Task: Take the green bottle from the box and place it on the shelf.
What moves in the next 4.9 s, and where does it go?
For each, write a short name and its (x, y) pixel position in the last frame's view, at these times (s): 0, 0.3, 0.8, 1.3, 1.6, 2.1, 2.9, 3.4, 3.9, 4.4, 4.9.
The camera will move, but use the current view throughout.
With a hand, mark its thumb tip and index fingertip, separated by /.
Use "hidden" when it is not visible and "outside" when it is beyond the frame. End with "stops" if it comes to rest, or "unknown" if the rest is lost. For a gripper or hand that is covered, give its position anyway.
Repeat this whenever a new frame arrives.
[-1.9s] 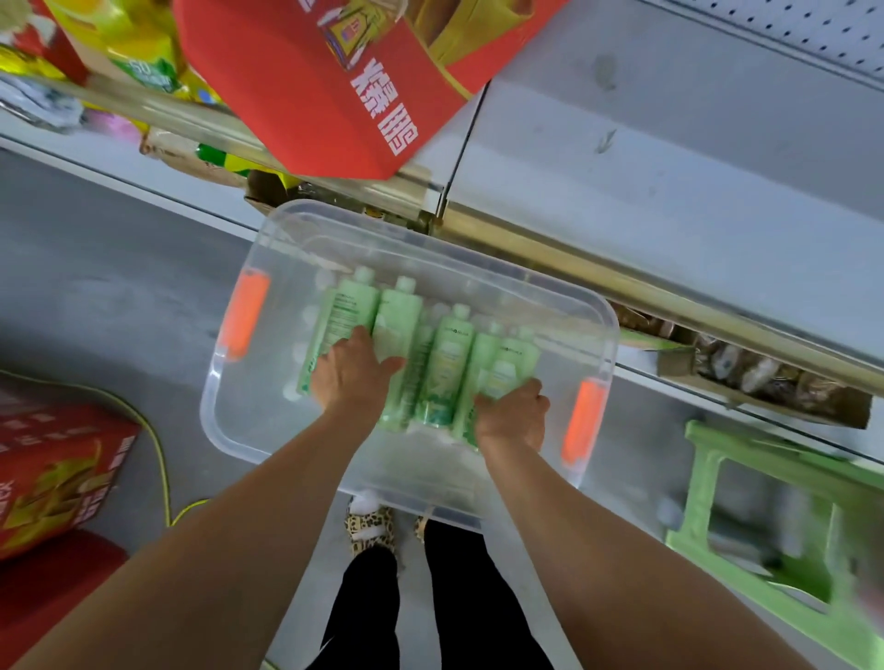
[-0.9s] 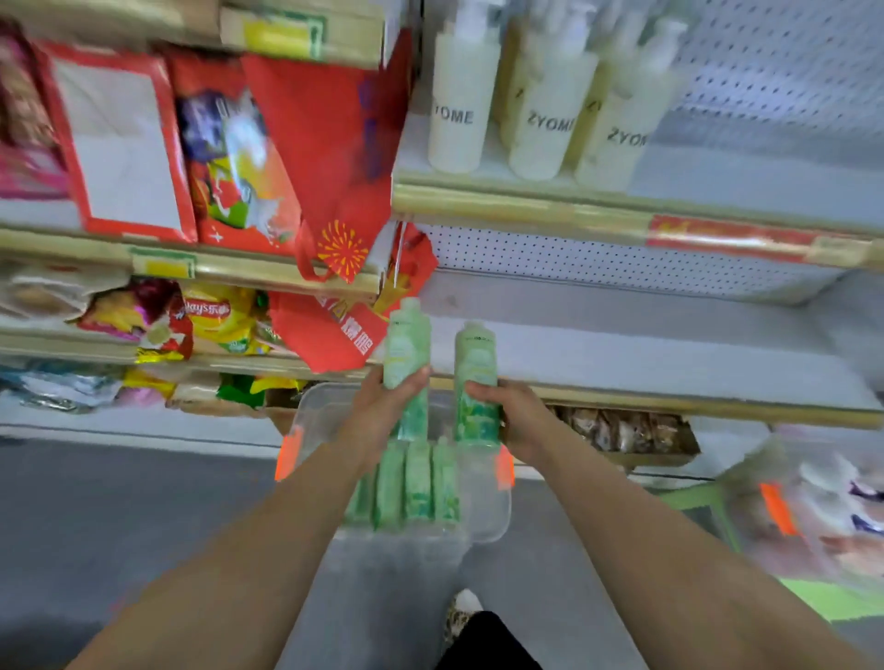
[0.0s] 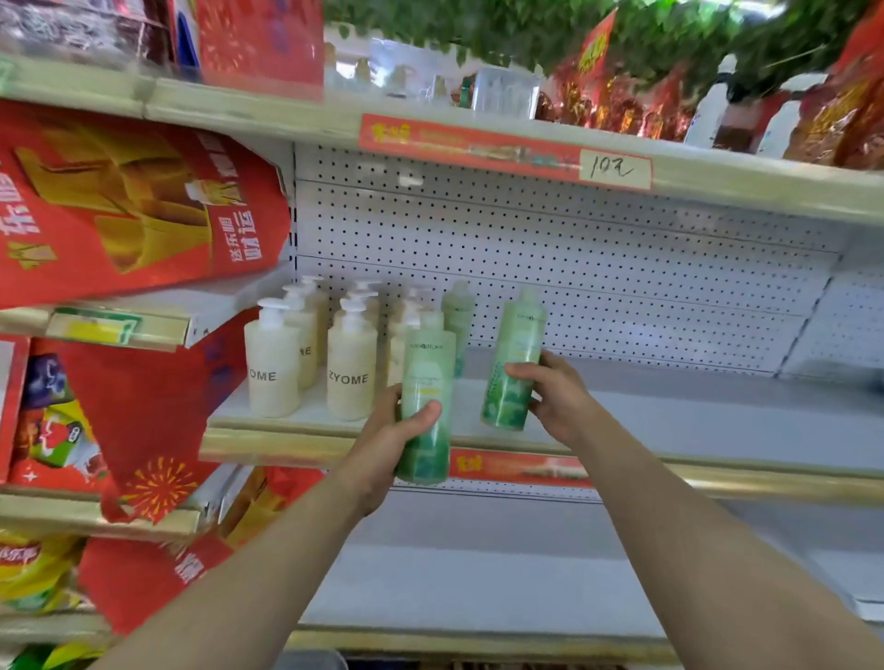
green bottle: (514, 359) (520, 363) (507, 342) (499, 338) stops
green bottle: (427, 398) (471, 397) (474, 403) (480, 402) (508, 374) (488, 343) (461, 341) (455, 334) stops
left hand: (442, 407)/(429, 389) (489, 402)/(470, 384) (491, 409)/(471, 389) (496, 409)/(477, 390) (529, 380)/(497, 366) (441, 343)/(390, 329) (435, 354)/(402, 336) (413, 355)/(375, 324) (238, 354)/(207, 315) (165, 524)/(145, 501) outside
right hand: (505, 374)/(508, 357) (512, 379)/(521, 354) (498, 360)/(509, 334) (491, 359)/(502, 340) (515, 311)/(498, 329) (477, 327)/(494, 305) (447, 333)/(466, 309) (456, 313)/(492, 290) (305, 360)/(348, 305) (241, 534)/(289, 486) outside

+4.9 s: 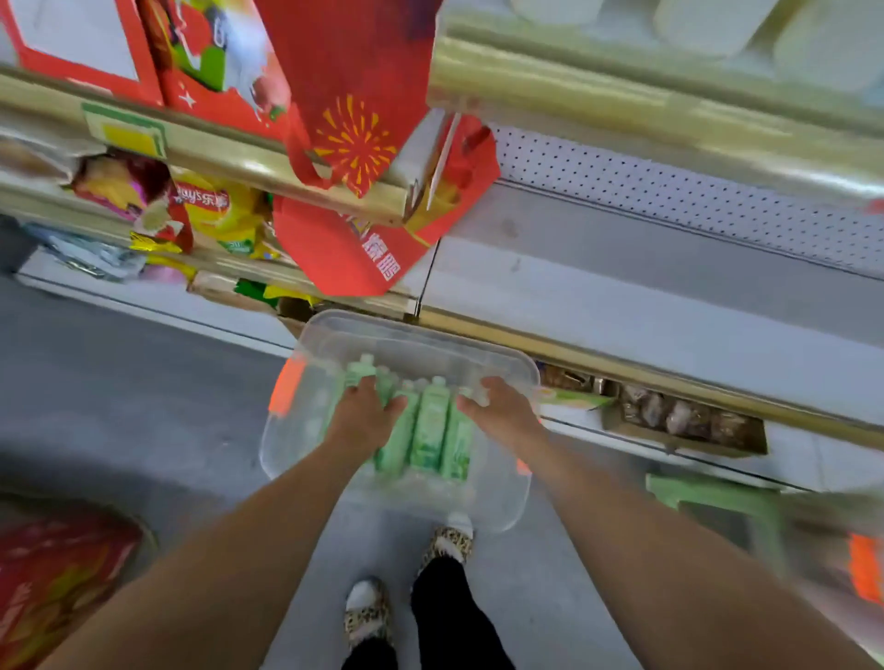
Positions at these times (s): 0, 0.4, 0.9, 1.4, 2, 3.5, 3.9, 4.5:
green bottle: (459, 439) (459, 439) (456, 443) (461, 440) (466, 436) outside outside outside
green bottle: (398, 431) (398, 431) (401, 417) (407, 422) (409, 432) outside outside outside
left hand: (401, 397)/(370, 381) (431, 434)/(416, 426) (411, 427)/(405, 425) (420, 427)/(391, 416) (424, 428)/(413, 431) outside outside outside
right hand: (453, 398)/(480, 383) (448, 420)/(468, 422) (441, 438)/(466, 437) (442, 434)/(453, 434) (443, 424)/(463, 420) outside outside outside

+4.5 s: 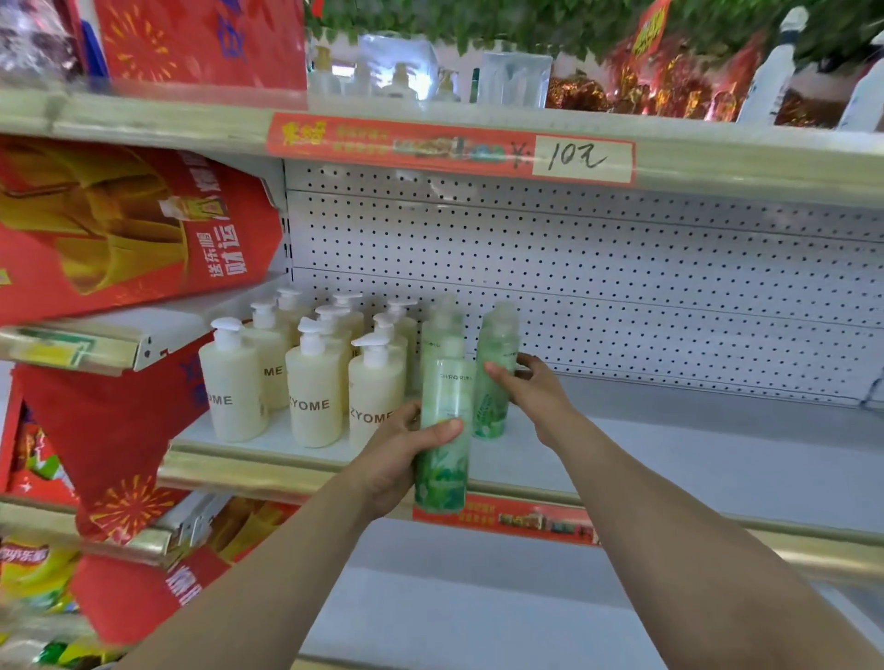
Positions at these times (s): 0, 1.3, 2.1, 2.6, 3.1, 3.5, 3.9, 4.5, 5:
green bottle: (445, 426) (557, 365) (545, 354) stops
left hand: (464, 431)/(458, 406) (520, 340)/(490, 328) (522, 340)/(488, 327) (420, 317)/(392, 258) (111, 395)/(105, 342) (52, 540)/(47, 509) outside outside outside
right hand: (484, 362)/(505, 356) (548, 351)/(560, 335) (539, 341)/(554, 330) (482, 317)/(515, 282) (192, 418)/(262, 358) (126, 557)/(200, 498) outside outside outside

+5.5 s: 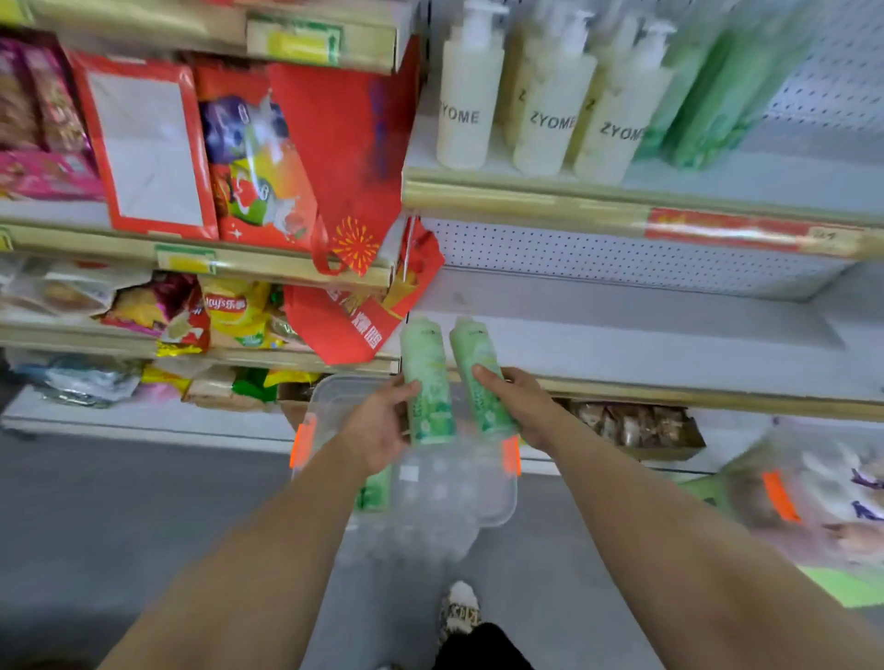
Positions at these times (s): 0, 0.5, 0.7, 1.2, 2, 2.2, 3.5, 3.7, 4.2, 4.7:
green bottle: (481, 378) (697, 237) (818, 164) (813, 125) (781, 107) (792, 95) stops
green bottle: (427, 380) (593, 250) (693, 184) (760, 126) (769, 126) (784, 112) (688, 105) (686, 106) (687, 98) (687, 98)
left hand: (425, 387)/(430, 377) (617, 258)/(597, 247) (724, 194)/(689, 196) (797, 132)/(750, 141) (819, 127)/(767, 128) (825, 120)/(780, 117) (674, 111)/(664, 69) (678, 115)/(664, 71) (609, 23)/outside (437, 191)/(408, 180)
right hand: (469, 369)/(475, 379) (684, 238)/(683, 229) (808, 164)/(796, 156) (800, 136)/(822, 107) (771, 122)/(792, 96) (862, 38)/(876, 34) (708, 72)/(720, 37) (706, 79)/(711, 61) (690, 16)/outside (507, 205)/(538, 169)

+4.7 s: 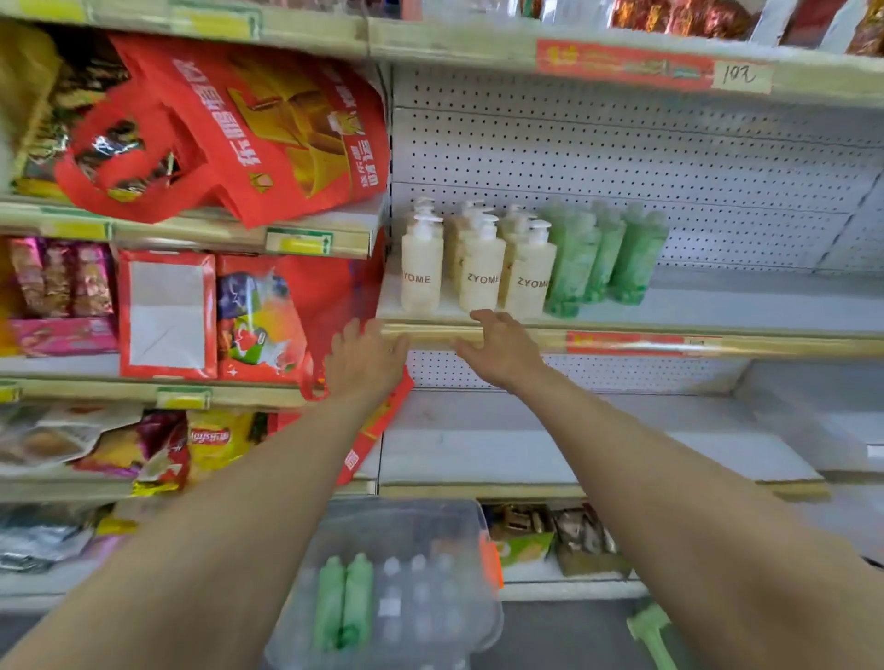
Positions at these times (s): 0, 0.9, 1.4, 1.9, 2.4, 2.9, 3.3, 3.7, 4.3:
green bottle: (358, 601) (358, 601) (377, 604) (412, 595) (473, 489) (598, 316) (617, 269) (573, 280) (584, 281)
green bottle: (329, 604) (329, 604) (350, 618) (381, 600) (426, 486) (532, 329) (599, 294) (612, 285) (663, 272)
left hand: (402, 333)/(380, 326) (334, 592)/(307, 606) (360, 612)/(339, 625) (399, 590)/(395, 605) (442, 492)/(437, 487) (552, 335)/(536, 323) (620, 300)/(597, 286) (633, 291)/(607, 278) (684, 281)/(654, 265)
right hand: (454, 339)/(474, 313) (370, 572)/(386, 575) (364, 600)/(379, 592) (400, 582)/(406, 588) (462, 480)/(463, 482) (604, 308)/(606, 302) (635, 270)/(643, 249) (610, 280)/(609, 258) (621, 283)/(617, 259)

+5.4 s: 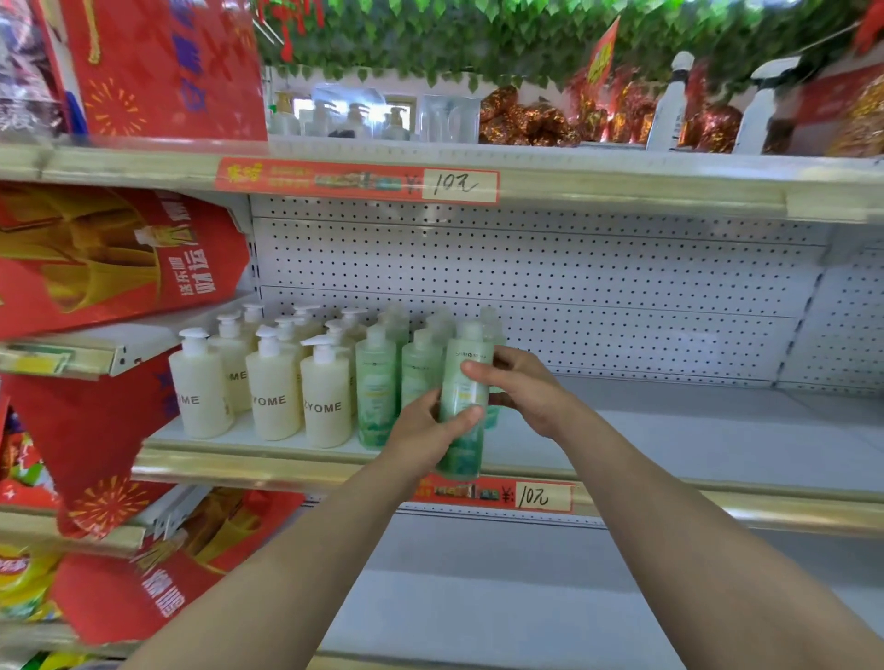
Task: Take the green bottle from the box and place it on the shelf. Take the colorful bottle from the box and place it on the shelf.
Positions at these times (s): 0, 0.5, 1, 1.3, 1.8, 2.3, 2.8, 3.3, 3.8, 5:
green bottle: (466, 401) (495, 394) (493, 395) (495, 392) (495, 392) (495, 392) hidden hidden hidden hidden
left hand: (482, 405)/(467, 386) (447, 381)/(437, 346) (445, 390)/(436, 350) (449, 395)/(437, 348) (524, 429)/(496, 397) (715, 652)/(660, 582) outside outside outside outside
right hand: (463, 367)/(462, 360) (483, 379)/(502, 361) (482, 380)/(498, 359) (489, 382)/(515, 361) (587, 438)/(615, 402) outside/(840, 622) outside outside outside (850, 668)/(829, 657)

